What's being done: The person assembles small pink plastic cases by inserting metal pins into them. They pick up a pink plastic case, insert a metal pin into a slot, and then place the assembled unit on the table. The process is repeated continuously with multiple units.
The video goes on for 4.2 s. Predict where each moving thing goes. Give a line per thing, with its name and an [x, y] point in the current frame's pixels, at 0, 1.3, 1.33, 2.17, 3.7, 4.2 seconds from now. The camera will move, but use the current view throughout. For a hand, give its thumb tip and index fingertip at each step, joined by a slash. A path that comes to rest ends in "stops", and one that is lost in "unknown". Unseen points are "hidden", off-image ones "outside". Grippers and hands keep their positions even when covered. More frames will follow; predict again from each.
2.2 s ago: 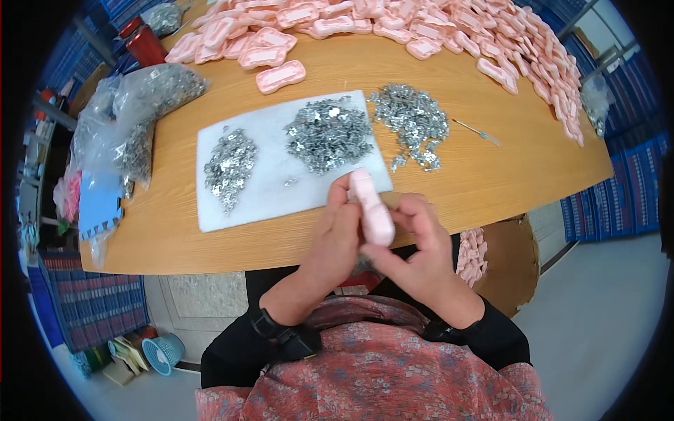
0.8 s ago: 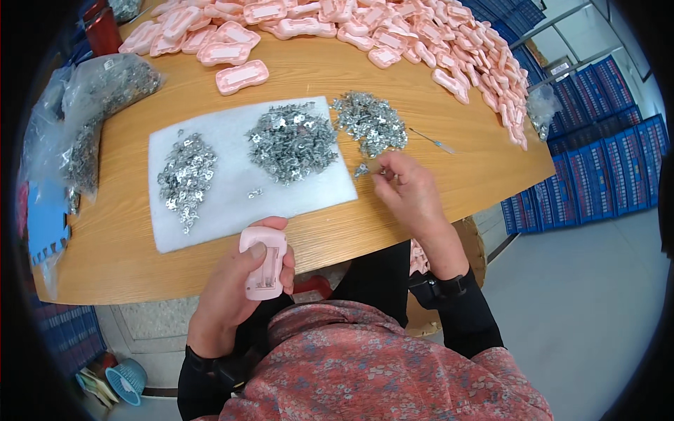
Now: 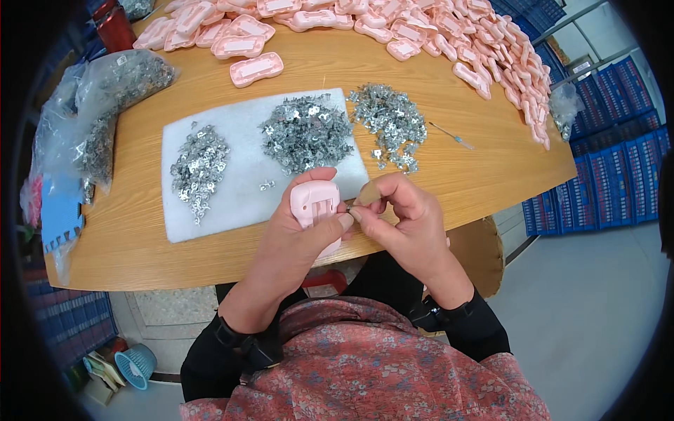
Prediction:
pink plastic case: [316, 214] [330, 247] [331, 247] [351, 247] [279, 268] [205, 285]
small metal pin: [349, 208] [341, 226] [342, 226] hidden hidden hidden
left hand: [347, 218]/[333, 177] [316, 201]/[356, 219] [317, 202]/[357, 220] [340, 226]/[349, 204] [261, 242]/[282, 217] [169, 279]/[192, 248]
right hand: [356, 214]/[368, 200] [350, 227]/[357, 208] [351, 227]/[356, 208] [367, 219]/[364, 204] [354, 195]/[357, 176] [214, 210]/[203, 203]

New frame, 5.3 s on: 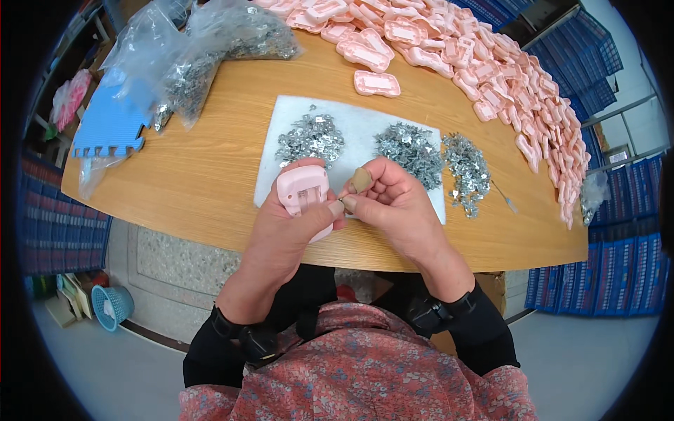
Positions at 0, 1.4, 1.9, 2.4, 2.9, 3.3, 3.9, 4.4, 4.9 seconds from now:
pink plastic case: [305, 200] [360, 234] [381, 246] [357, 242] [372, 254] [446, 278] hidden hidden hidden
pink plastic case: [376, 84] [376, 84] [376, 84] [376, 84] [376, 84] [376, 84] [376, 84] [378, 70] [393, 221]
left hand: [336, 205]/[322, 166] [348, 191]/[380, 205] [379, 232]/[384, 209] [365, 219]/[391, 225] [379, 227]/[406, 242] [446, 253]/[450, 267] [406, 119]/[392, 113] [374, 87]/[370, 50] [418, 243]/[406, 199]
right hand: [348, 198]/[352, 189] [394, 218]/[401, 208] [396, 221]/[395, 209] [394, 234]/[394, 214] [414, 246]/[412, 231] [471, 279]/[464, 262] [505, 303]/[505, 297] [487, 281]/[487, 277] [475, 223]/[479, 216]

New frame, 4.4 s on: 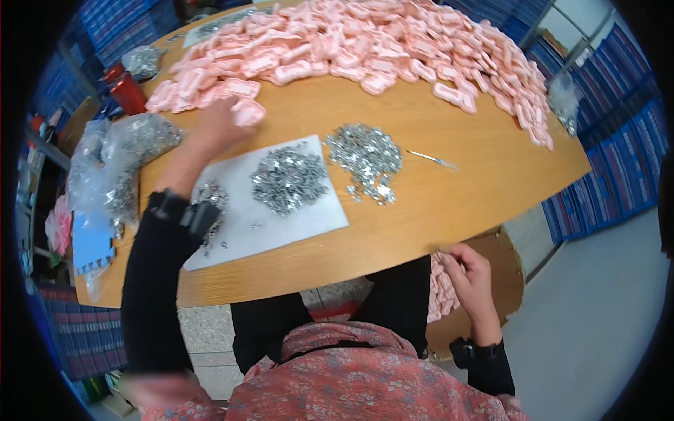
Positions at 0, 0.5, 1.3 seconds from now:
pink plastic case: [247, 113] [259, 249] [334, 231]
small metal pin: hidden [393, 199] [362, 225]
left hand: [248, 130]/[236, 99] [276, 262]/[281, 222] [353, 232]/[353, 221]
right hand: [446, 259]/[446, 255] [399, 206]/[401, 197] [371, 235]/[375, 228]

